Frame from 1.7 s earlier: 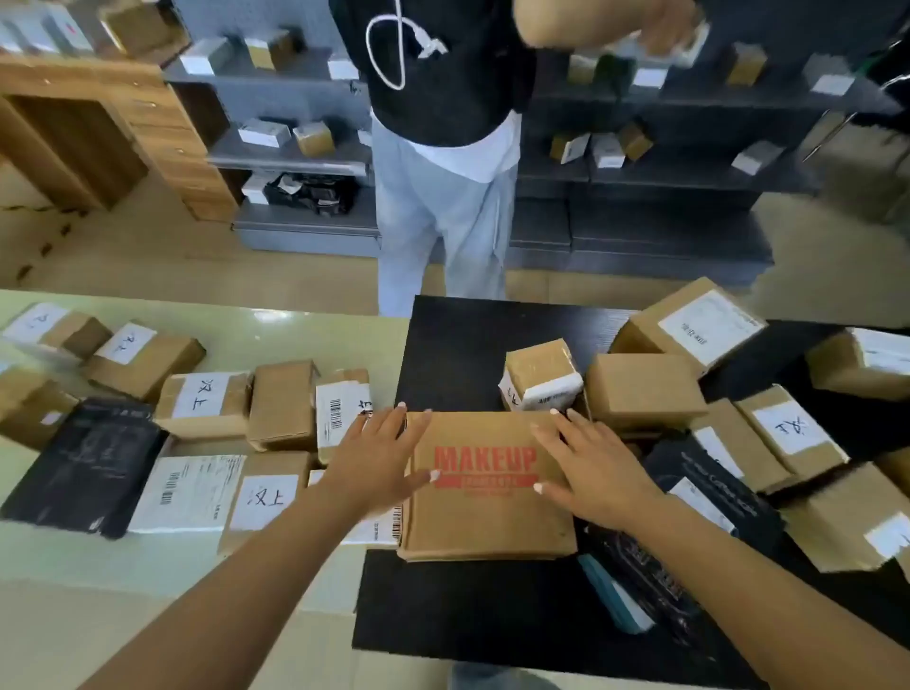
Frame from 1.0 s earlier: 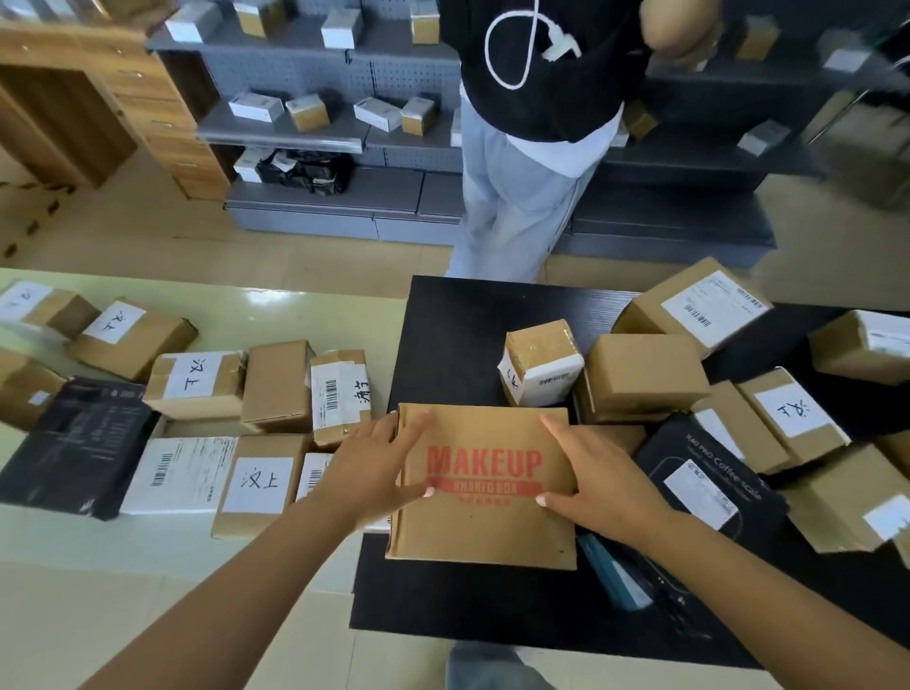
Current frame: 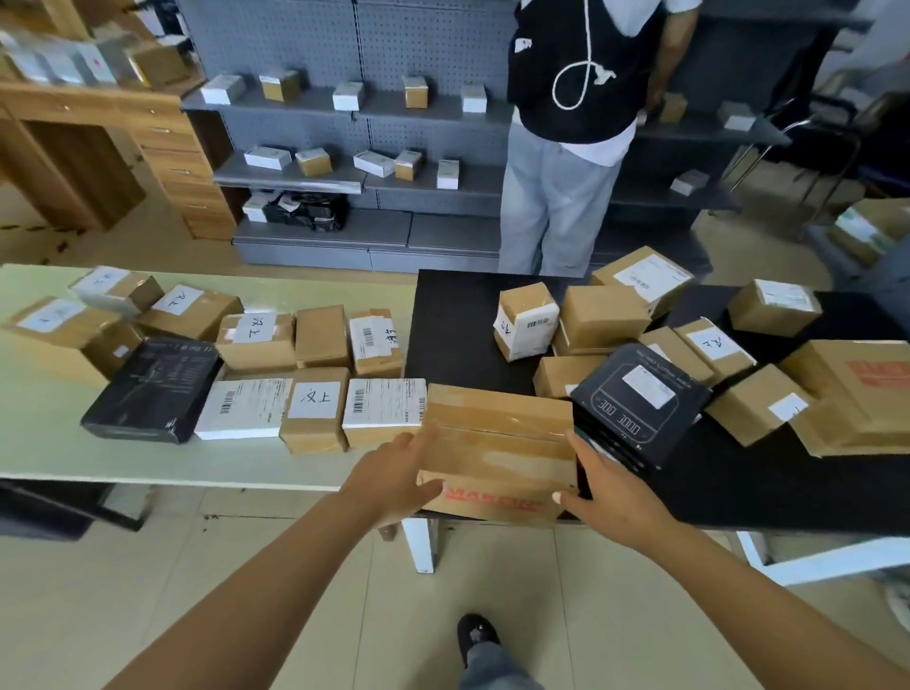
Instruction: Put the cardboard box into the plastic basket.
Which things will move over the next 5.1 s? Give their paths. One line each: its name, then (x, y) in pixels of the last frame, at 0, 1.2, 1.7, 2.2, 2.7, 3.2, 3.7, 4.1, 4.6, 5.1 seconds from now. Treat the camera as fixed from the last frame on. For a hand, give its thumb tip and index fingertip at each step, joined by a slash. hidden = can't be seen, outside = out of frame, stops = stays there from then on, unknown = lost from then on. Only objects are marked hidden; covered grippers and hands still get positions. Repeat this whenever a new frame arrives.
brown MAKEUP cardboard box: (498, 452) (562, 341) (546, 332) (443, 367) (393, 375) (400, 382) (398, 423) (381, 412) (378, 428) (342, 457)
left hand: (444, 478)/(440, 418) (492, 388)/(461, 322) (505, 360)/(440, 297) (419, 375)/(393, 340) (370, 401)/(338, 364) (393, 426)/(324, 394) (395, 504)/(351, 422) (340, 475)/(312, 421) (326, 518)/(280, 488) (331, 588)/(246, 519)
right hand: (548, 491)/(568, 418) (625, 410)/(650, 358) (615, 391)/(634, 345) (492, 415)/(490, 359) (460, 385)/(448, 349) (453, 372)/(453, 325) (453, 481)/(455, 417) (427, 380)/(422, 331) (415, 397)/(399, 369) (403, 438)/(367, 399)

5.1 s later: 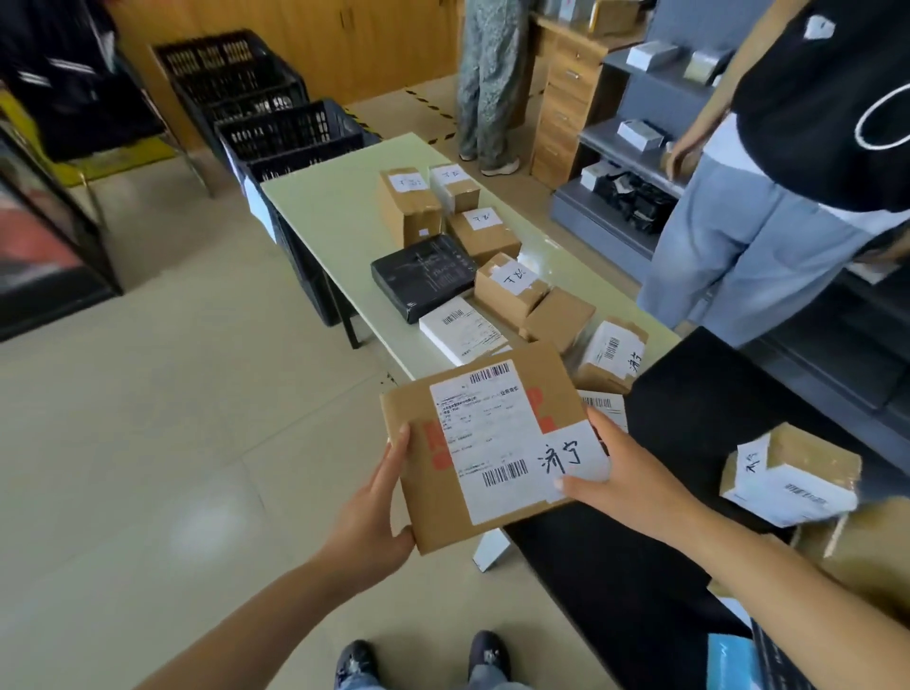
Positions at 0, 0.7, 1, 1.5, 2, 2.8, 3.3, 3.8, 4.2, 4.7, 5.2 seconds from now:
brown MAKEUP cardboard box: (493, 444) (2, 226) outside outside (82, 87) (189, 33) (271, 38) (323, 130) (352, 182) (364, 190) (356, 177)
left hand: (408, 527)/(399, 423) (45, 403)/outside outside (25, 156)/outside (92, 164)/outside (172, 70)/(151, 1) (244, 60)/(251, 9) (296, 135)/(324, 121) (329, 189)/(352, 169) (339, 191)/(357, 179) (323, 100)/(342, 90)
right hand: (554, 480)/(553, 418) (104, 371)/(201, 144) outside (102, 115)/outside (130, 133)/(142, 65) (195, 59)/(232, 37) (263, 64)/(300, 45) (310, 150)/(330, 133) (339, 197)/(360, 191) (352, 208)/(375, 204) (321, 99)/(344, 99)

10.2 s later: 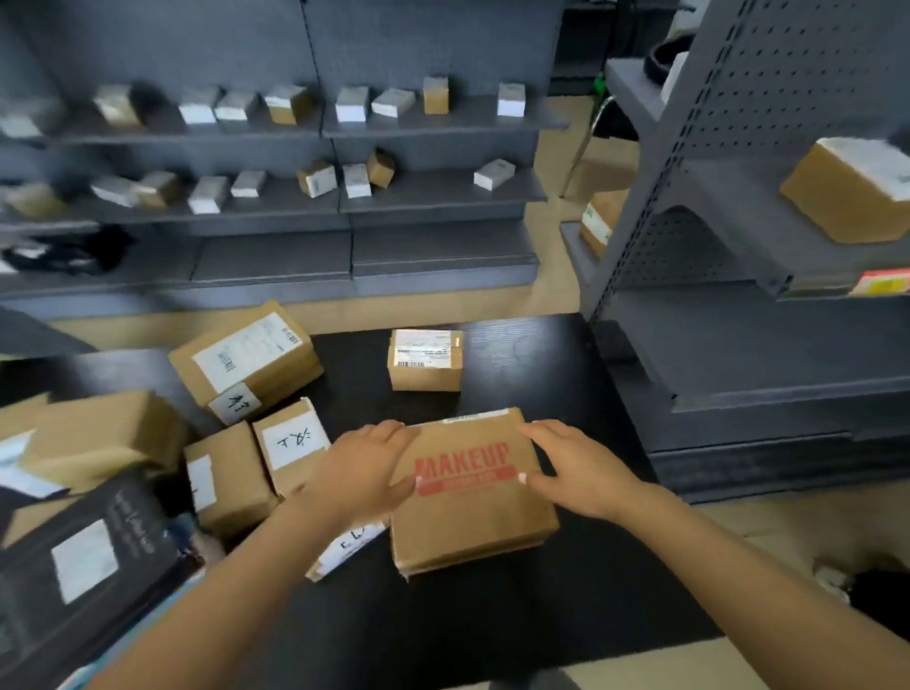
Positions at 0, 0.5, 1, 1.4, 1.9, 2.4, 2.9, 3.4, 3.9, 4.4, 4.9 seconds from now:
brown MAKEUP cardboard box: (469, 488) (464, 484) (478, 440) (481, 453) (497, 464) (500, 459) (513, 469) (519, 474) (536, 487) (557, 477) (546, 475)
left hand: (423, 470)/(425, 416) (423, 504)/(404, 447) (424, 472)/(406, 406) (435, 497)/(416, 442) (444, 516)/(432, 454) (491, 510)/(460, 433) (504, 540)/(504, 466) (496, 530)/(483, 446) (505, 587)/(518, 497) (577, 615)/(592, 525) (560, 536)/(577, 461)
right hand: (518, 472)/(510, 421) (518, 469)/(510, 397) (538, 444)/(533, 386) (546, 487)/(539, 423) (557, 491)/(555, 423) (561, 496)/(564, 423) (572, 490)/(568, 422) (528, 538)/(534, 457) (546, 582)/(532, 481) (639, 512)/(642, 432) (597, 562)/(625, 453)

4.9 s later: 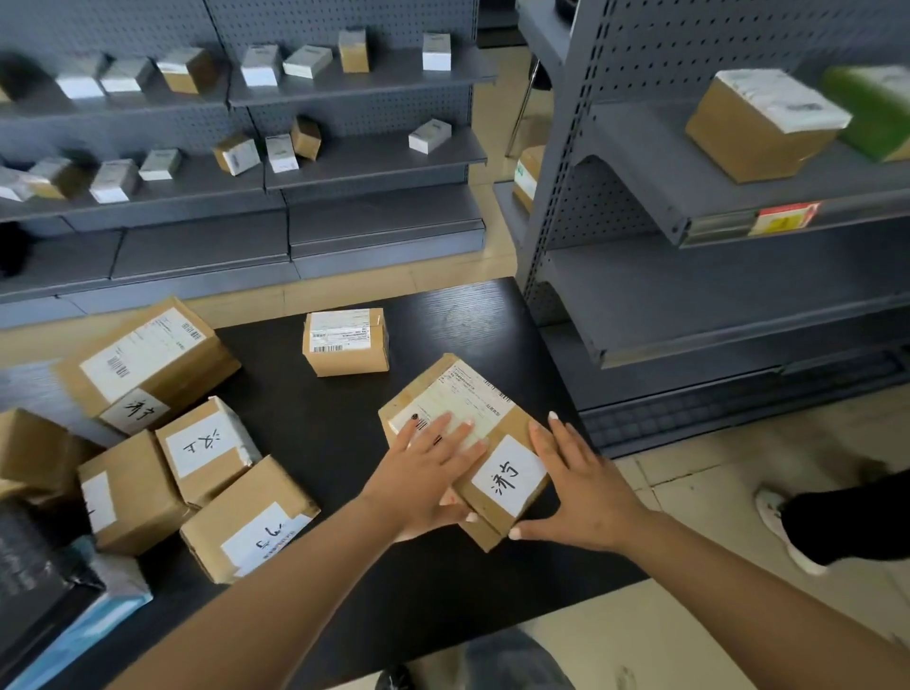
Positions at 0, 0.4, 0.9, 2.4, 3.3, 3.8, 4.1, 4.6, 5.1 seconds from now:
brown MAKEUP cardboard box: (466, 448) (475, 430) (481, 406) hidden hidden hidden hidden hidden hidden
left hand: (475, 509)/(488, 432) (496, 479)/(491, 409) (434, 449)/(421, 368) unknown
right hand: (510, 531)/(537, 418) (535, 499)/(552, 404) (534, 440)/(541, 364) unknown

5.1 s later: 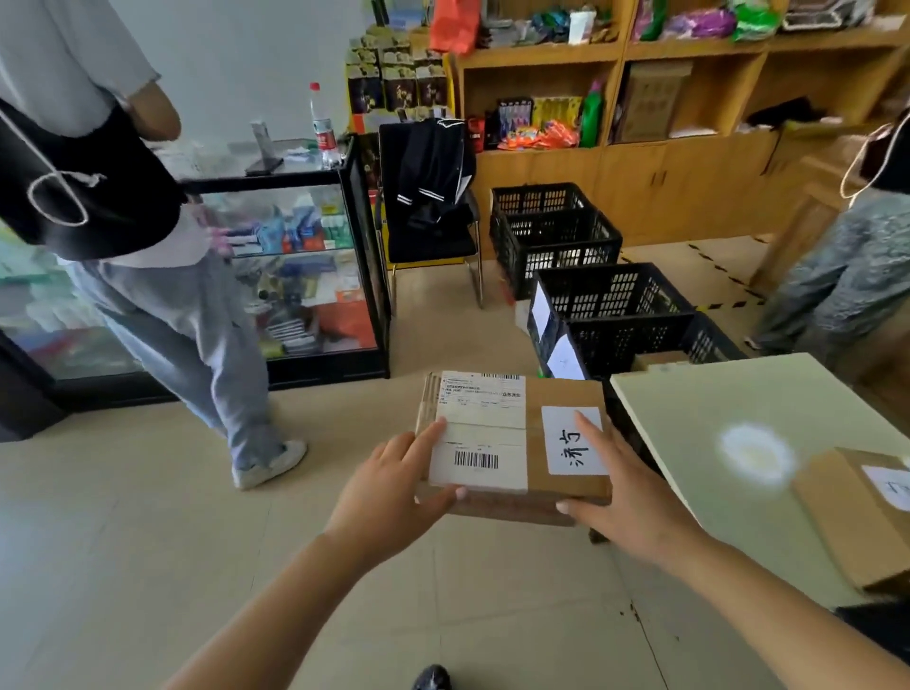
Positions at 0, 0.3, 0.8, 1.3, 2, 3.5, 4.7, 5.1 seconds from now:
brown MAKEUP cardboard box: (512, 445) (499, 326) (573, 247) (634, 238) (628, 334) (625, 368) hidden hidden
left hand: (467, 485)/(439, 405) (456, 343)/(449, 301) (540, 254)/(542, 221) (607, 232)/(620, 219) (618, 320)/(635, 317) (616, 364)/(629, 358) (651, 227)/(701, 220) (646, 298)/(710, 297)
right hand: (556, 503)/(579, 406) (528, 379)/(554, 316) (586, 281)/(616, 242) (630, 262)/(673, 239) (617, 347)/(650, 356) (618, 378)/(644, 384) (622, 254)/(675, 239) (572, 332)/(646, 317)

